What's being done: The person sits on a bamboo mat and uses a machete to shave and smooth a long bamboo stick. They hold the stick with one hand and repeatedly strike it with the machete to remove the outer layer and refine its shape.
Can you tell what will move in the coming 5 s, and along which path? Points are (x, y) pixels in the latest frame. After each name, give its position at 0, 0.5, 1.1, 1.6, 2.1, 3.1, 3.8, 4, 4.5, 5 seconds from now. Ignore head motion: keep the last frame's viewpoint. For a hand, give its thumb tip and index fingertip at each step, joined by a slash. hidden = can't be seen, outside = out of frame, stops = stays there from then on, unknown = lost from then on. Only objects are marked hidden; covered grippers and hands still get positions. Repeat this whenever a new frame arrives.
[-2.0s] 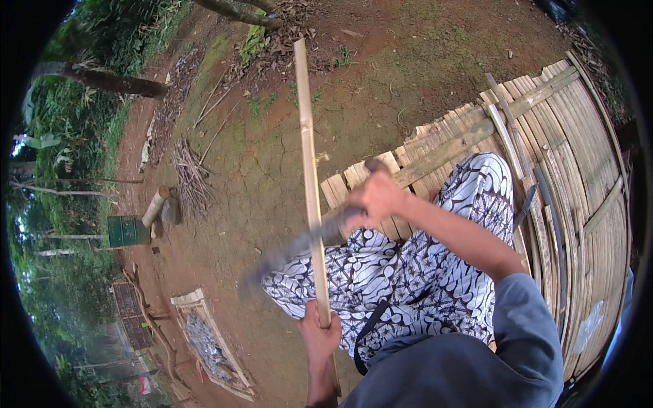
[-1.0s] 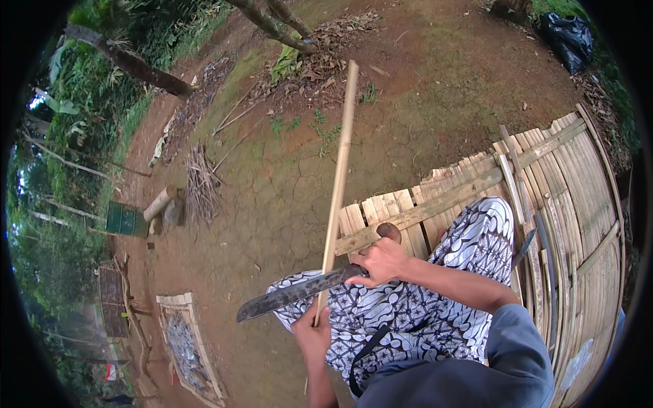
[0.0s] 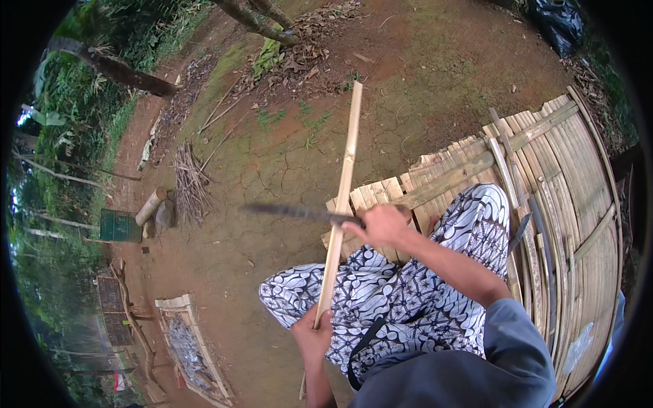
long bamboo strip: (339, 219) (315, 223) (297, 214) (296, 211) (279, 221) (293, 212) (305, 205) (303, 221) (304, 218) (320, 216)
machete: (318, 215) (325, 188) (308, 274) (306, 229) (301, 237) (302, 231) (317, 292) (308, 212) (311, 206) (319, 186)
left hand: (329, 314)/(327, 306) (308, 316)/(312, 307) (309, 296)/(305, 290) (307, 296)/(310, 295) (299, 298)/(316, 300) (301, 311)/(316, 316) (305, 312)/(321, 317) (307, 316)/(324, 321) (306, 320)/(322, 327) (316, 322)/(331, 330)
right hand: (345, 227)/(365, 224) (349, 211)/(370, 215) (342, 274)/(352, 252) (340, 249)/(356, 237) (337, 253)/(351, 241) (338, 240)/(354, 226) (345, 274)/(356, 251) (343, 233)/(360, 220) (344, 225)/(360, 211) (351, 213)/(369, 202)

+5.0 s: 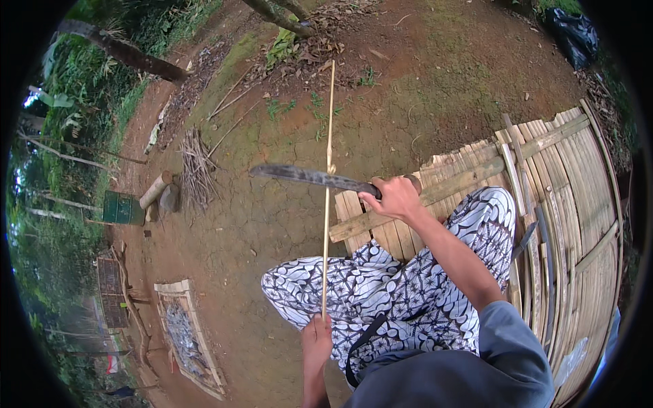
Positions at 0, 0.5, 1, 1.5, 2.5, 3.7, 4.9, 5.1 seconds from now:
long bamboo strip: (328, 209) (327, 211) (338, 220) (313, 245) (321, 208) (316, 207) (314, 202) (293, 215)
machete: (329, 180) (332, 175) (359, 122) (354, 160) (309, 311) (305, 303) (331, 293) (319, 178)
left hand: (317, 315)/(331, 324) (313, 322)/(326, 330) (317, 332)/(327, 338) (311, 325)/(321, 331) (322, 304)/(320, 300) (311, 307)/(317, 315) (314, 322)/(320, 330) (302, 325)/(312, 336)
right hand: (359, 208)/(377, 198) (359, 198)/(377, 185) (387, 147)/(396, 146) (370, 174)/(384, 175) (342, 293)/(351, 272) (339, 292)/(347, 268) (354, 261)/(359, 239) (351, 209)/(365, 201)

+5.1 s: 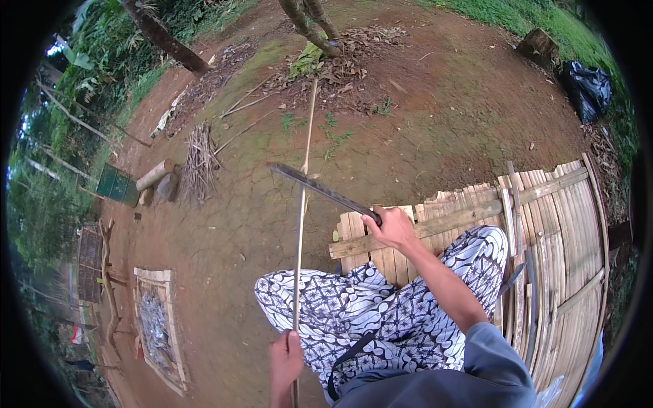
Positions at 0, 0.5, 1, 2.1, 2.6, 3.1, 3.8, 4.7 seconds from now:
long bamboo strip: (301, 224) (325, 226) (323, 220) (327, 217) (337, 229) (343, 235) (338, 204) (318, 187)
machete: (332, 194) (332, 197) (330, 200) (330, 208) (338, 199) (353, 178) (427, 125) (295, 286)
left hand: (293, 332)/(300, 345) (307, 334)/(313, 348) (304, 339)/(312, 352) (301, 338)/(307, 349) (308, 342)/(308, 349) (308, 350)/(310, 353) (297, 356)/(299, 347) (307, 309)/(307, 314)
right hand: (357, 229)/(371, 223) (362, 225)/(375, 224) (363, 224)/(374, 222) (361, 234)/(374, 227) (366, 224)/(380, 218) (380, 199)/(392, 196) (431, 152)/(423, 174) (336, 275)/(348, 256)

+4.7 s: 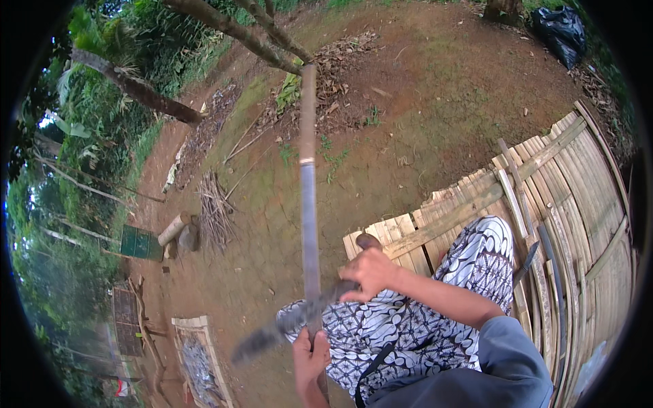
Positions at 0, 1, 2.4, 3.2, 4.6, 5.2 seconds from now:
long bamboo strip: (309, 219) (304, 218) (288, 234) (293, 238) (322, 236) (314, 237)
machete: (304, 313) (308, 325) (305, 298) (318, 226) (300, 325) (305, 327)
left hand: (320, 332)/(321, 337) (316, 331)/(328, 346) (316, 337)/(315, 347) (319, 351)/(315, 360) (344, 331)/(337, 333) (344, 336)/(332, 336)
right hand: (341, 298)/(350, 277) (341, 310)/(352, 285) (345, 289)/(349, 268) (352, 243)/(364, 238) (333, 320)/(347, 295) (335, 321)/(350, 295)

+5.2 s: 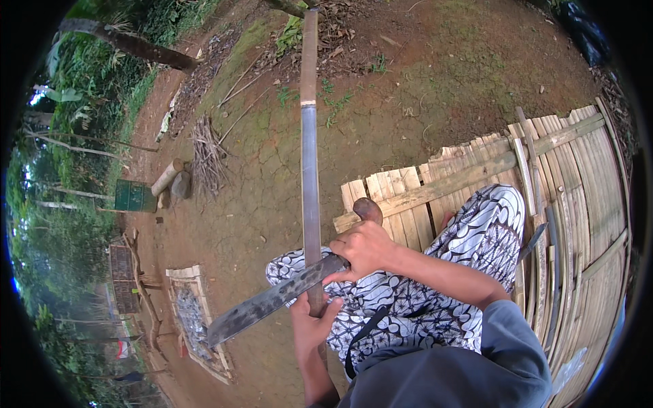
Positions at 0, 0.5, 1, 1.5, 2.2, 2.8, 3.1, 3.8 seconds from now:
long bamboo strip: (310, 184) (294, 187) (284, 191) (300, 188) (297, 183) (328, 181) (280, 181) (318, 184)
machete: (296, 286) (292, 286) (292, 271) (300, 294) (291, 251) (318, 308) (296, 274) (309, 304)
left hand: (338, 297)/(325, 297) (325, 301)/(313, 302) (307, 300)/(307, 303) (317, 306)/(318, 316) (314, 308)/(315, 317) (327, 309)/(324, 319) (307, 299)/(308, 310) (333, 299)/(330, 310)
right hand: (329, 280)/(347, 252) (334, 276)/(349, 251) (335, 266)/(346, 238) (338, 275)/(351, 247) (341, 251)/(359, 230) (344, 286)/(352, 253) (341, 264)/(357, 241) (341, 279)/(353, 252)

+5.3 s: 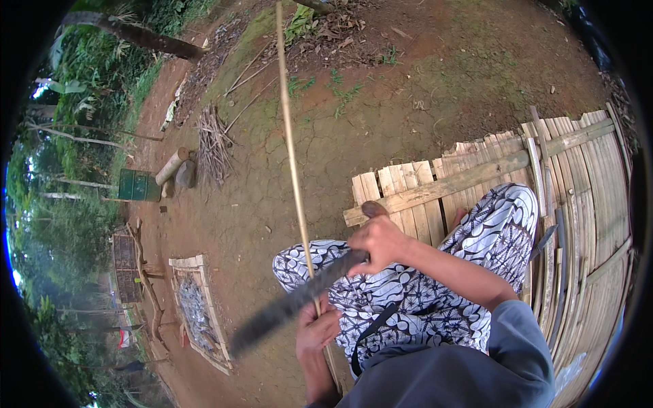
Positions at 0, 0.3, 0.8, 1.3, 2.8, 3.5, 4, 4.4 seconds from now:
long bamboo strip: (296, 184) (288, 184) (295, 194) (310, 183) (320, 196) (340, 245) (335, 257) (339, 256)
machete: (309, 292) (304, 303) (308, 310) (313, 291) (307, 290) (328, 213) (346, 227) (348, 236)
left hand: (339, 311)/(323, 311) (342, 307)/(327, 308) (353, 313)/(333, 310) (354, 314)/(336, 310) (313, 304)/(303, 307) (318, 321)/(308, 324) (303, 324)/(280, 331) (303, 315)/(292, 318)
right hand: (350, 276)/(360, 250) (344, 287)/(350, 259) (344, 289)/(353, 260) (352, 262)/(366, 236) (341, 274)/(357, 249) (354, 220)/(381, 213) (378, 241)/(401, 240) (375, 247)/(399, 248)

